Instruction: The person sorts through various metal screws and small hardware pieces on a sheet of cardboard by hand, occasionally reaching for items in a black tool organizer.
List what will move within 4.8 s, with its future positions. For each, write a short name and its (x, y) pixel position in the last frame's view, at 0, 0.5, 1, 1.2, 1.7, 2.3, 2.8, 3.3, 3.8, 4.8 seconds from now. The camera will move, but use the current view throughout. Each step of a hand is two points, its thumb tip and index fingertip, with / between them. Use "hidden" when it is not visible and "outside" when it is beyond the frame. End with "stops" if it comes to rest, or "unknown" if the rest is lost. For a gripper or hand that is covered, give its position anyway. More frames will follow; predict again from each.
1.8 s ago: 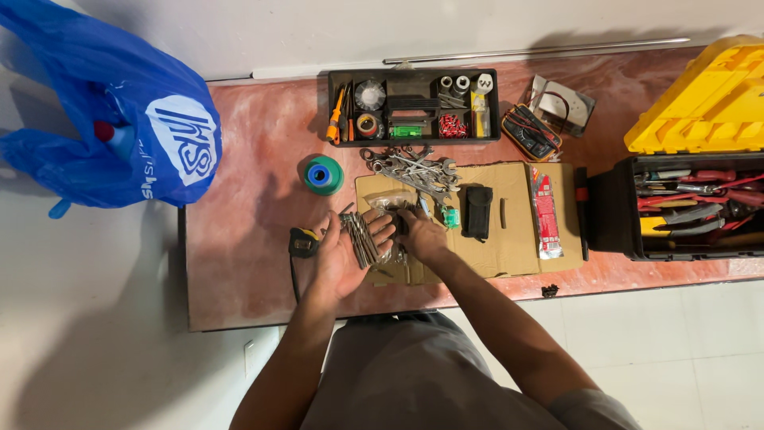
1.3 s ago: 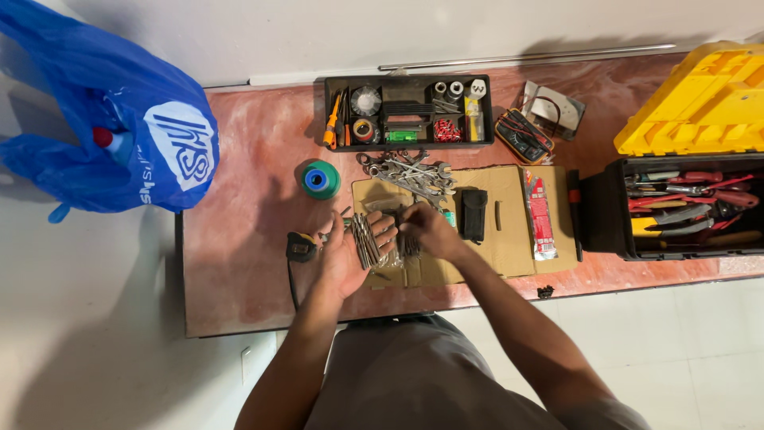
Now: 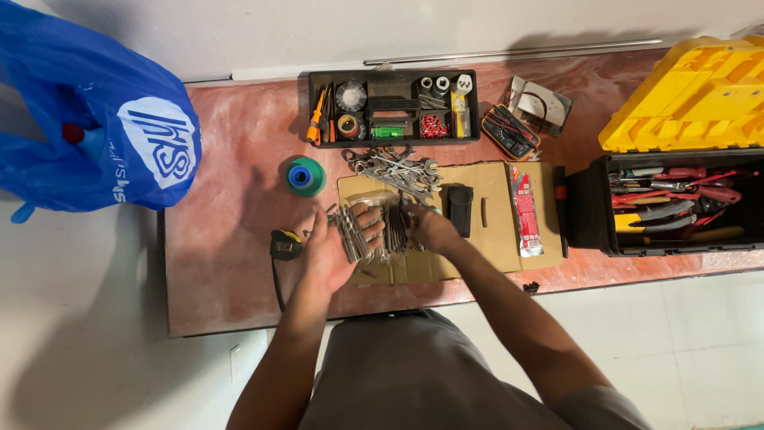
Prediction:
bundle of metal hex keys: (351, 233) (339, 242) (344, 241) (348, 240) (371, 235) (369, 241) (341, 247) (341, 244) (339, 243) (349, 239)
slim silver-blue craft knife: hidden hidden hidden hidden hidden (408, 228) (403, 208) stops
left hand: (315, 207)/(365, 206) (302, 216)/(354, 214) (310, 216)/(358, 215) (315, 214)/(363, 216) (344, 204)/(390, 208) (357, 216)/(379, 214) (333, 225)/(345, 221) (331, 224)/(347, 216) (331, 222)/(346, 216) (336, 219)/(353, 210)
right hand: (408, 233)/(404, 208) (389, 232)/(394, 201) (393, 219)/(402, 202) (401, 217)/(402, 207) (381, 230)/(382, 220) (403, 201)/(406, 198) (385, 232)/(400, 212) (384, 232)/(411, 222) (393, 229)/(402, 227) (449, 146)/(449, 147)

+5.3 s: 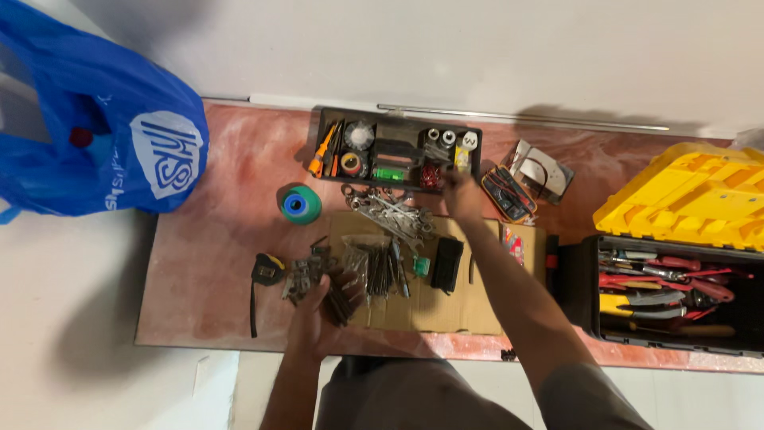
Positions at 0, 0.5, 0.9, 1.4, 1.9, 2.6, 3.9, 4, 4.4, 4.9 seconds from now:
bundle of metal hex keys: (335, 299) (341, 285) (332, 285) (318, 289) (319, 294) (324, 293) (342, 289) (348, 290) (370, 285) (369, 283)
left hand: (322, 280)/(338, 269) (327, 262)/(351, 257) (319, 260)/(345, 259) (308, 264)/(330, 264) (308, 268)/(331, 268) (313, 270)/(337, 268) (336, 263)/(352, 261) (354, 271)/(361, 262) (386, 286)/(383, 280) (385, 282)/(385, 277)
right hand: (442, 180)/(443, 175) (381, 297)/(392, 295) (372, 279)/(395, 272) (374, 276)/(395, 270) (371, 272)/(380, 268) (373, 273)/(394, 264) (393, 288)/(392, 288) (395, 296)/(393, 298) (391, 302)/(383, 300) (396, 297)/(387, 295)

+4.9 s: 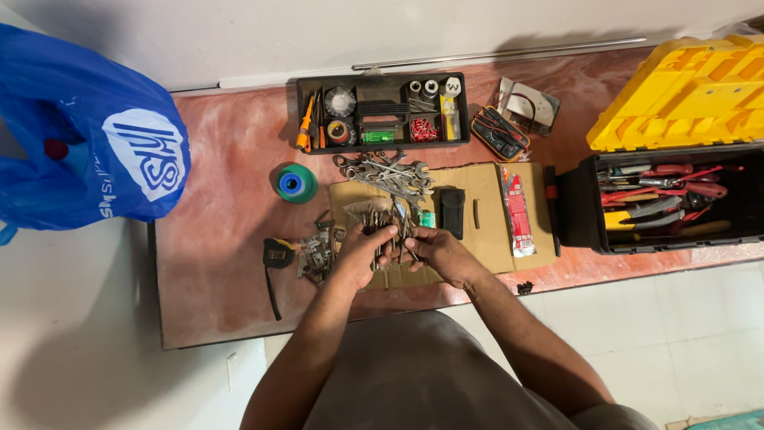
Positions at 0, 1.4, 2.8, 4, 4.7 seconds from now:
bundle of metal hex keys: (378, 234) (375, 237) (368, 242) (359, 241) (328, 253)
thin silver metal bit: (405, 235) (419, 226) (407, 232) (431, 134) hidden
left hand: (394, 229)/(392, 226) (374, 219)/(376, 210) (369, 217)/(371, 221) (358, 227)/(360, 219) (334, 242)/(337, 237)
right hand: (408, 242)/(398, 242) (428, 231)/(411, 223) (411, 233)/(414, 230) (431, 147)/(425, 138) (410, 138)/(400, 128)

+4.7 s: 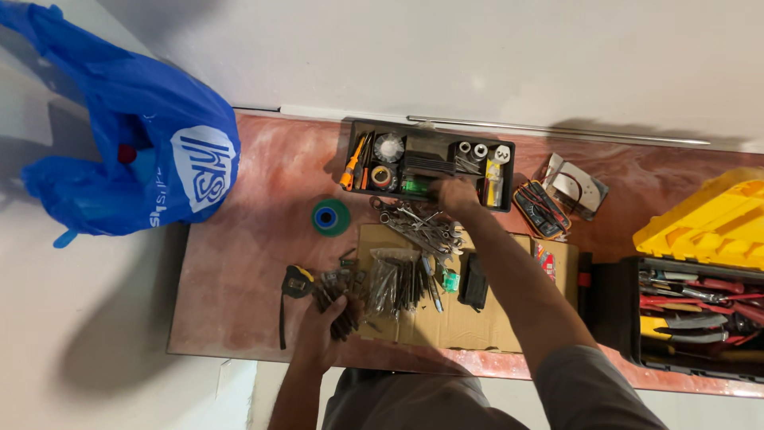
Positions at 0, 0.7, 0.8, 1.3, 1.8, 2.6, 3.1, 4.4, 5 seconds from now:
bundle of metal hex keys: (335, 308) (343, 302) (343, 302) (346, 299) (346, 299) (330, 322) (327, 321) (386, 303) (384, 302)
left hand: (343, 299)/(347, 293) (353, 292)/(354, 282) (354, 293)/(354, 281) (355, 289)/(356, 279) (354, 288)/(357, 278) (335, 309)/(335, 299) (335, 308)/(334, 297) (398, 302)/(397, 285) (394, 296)/(397, 289)
right hand: (438, 199)/(431, 188) (432, 203)/(429, 200) (433, 203)/(430, 201) (436, 204)/(433, 199) (440, 183)/(436, 179) (436, 161)/(428, 159) (440, 157)/(428, 154) (443, 298)/(390, 288) (440, 294)/(398, 285)

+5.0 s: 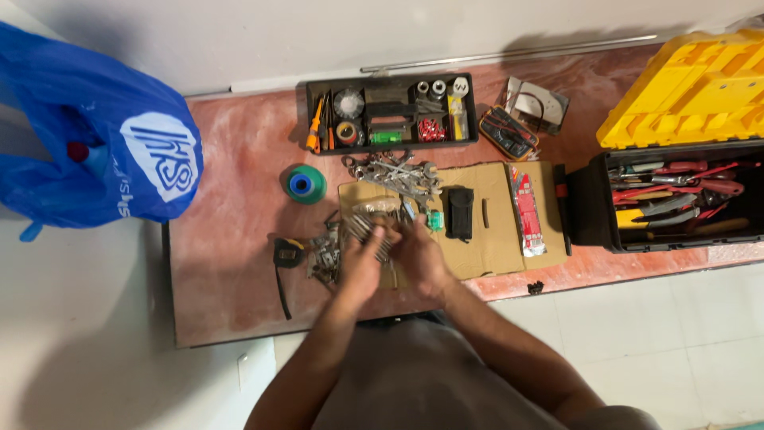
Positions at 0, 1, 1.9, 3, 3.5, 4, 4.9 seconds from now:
bundle of metal hex keys: (371, 238) (337, 258) (342, 252) (371, 234) (351, 248) (330, 274) (346, 252)
short dark metal rod: hidden hidden hidden (397, 220) (410, 135) hidden hidden
left hand: (379, 229)/(381, 223) (344, 251)/(345, 244) (350, 249)/(351, 241) (383, 222)/(377, 222) (358, 236)/(358, 236) (334, 266)/(333, 257) (352, 247)/(354, 237)
right hand: (422, 217)/(381, 220) (393, 237)/(404, 239) (404, 259)/(407, 246) (397, 229)/(396, 222) (420, 141)/(419, 136) (395, 107)/(391, 105) (424, 223)/(424, 214)

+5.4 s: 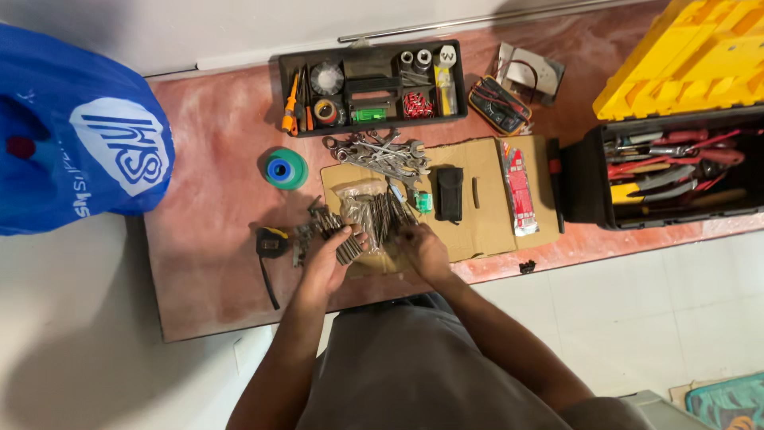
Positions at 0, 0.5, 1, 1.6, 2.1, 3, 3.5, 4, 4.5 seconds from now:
bundle of metal hex keys: (339, 236) (344, 246) (362, 235) (328, 242) (329, 243) (336, 238) (337, 237) (353, 236) (351, 240)
left hand: (347, 230)/(352, 224) (334, 224)/(353, 226) (334, 210)/(372, 207) (332, 234)/(336, 224) (333, 236)/(339, 229) (342, 233)/(345, 226) (343, 232)/(349, 226) (335, 213)/(357, 212) (342, 219)/(357, 216)
right hand: (398, 240)/(402, 232) (389, 218)/(394, 217) (369, 234)/(372, 226) (391, 238)/(400, 217) (383, 246)/(385, 219) (377, 231)/(394, 226) (388, 223)/(400, 226) (377, 244)/(378, 248) (364, 252)/(373, 246)

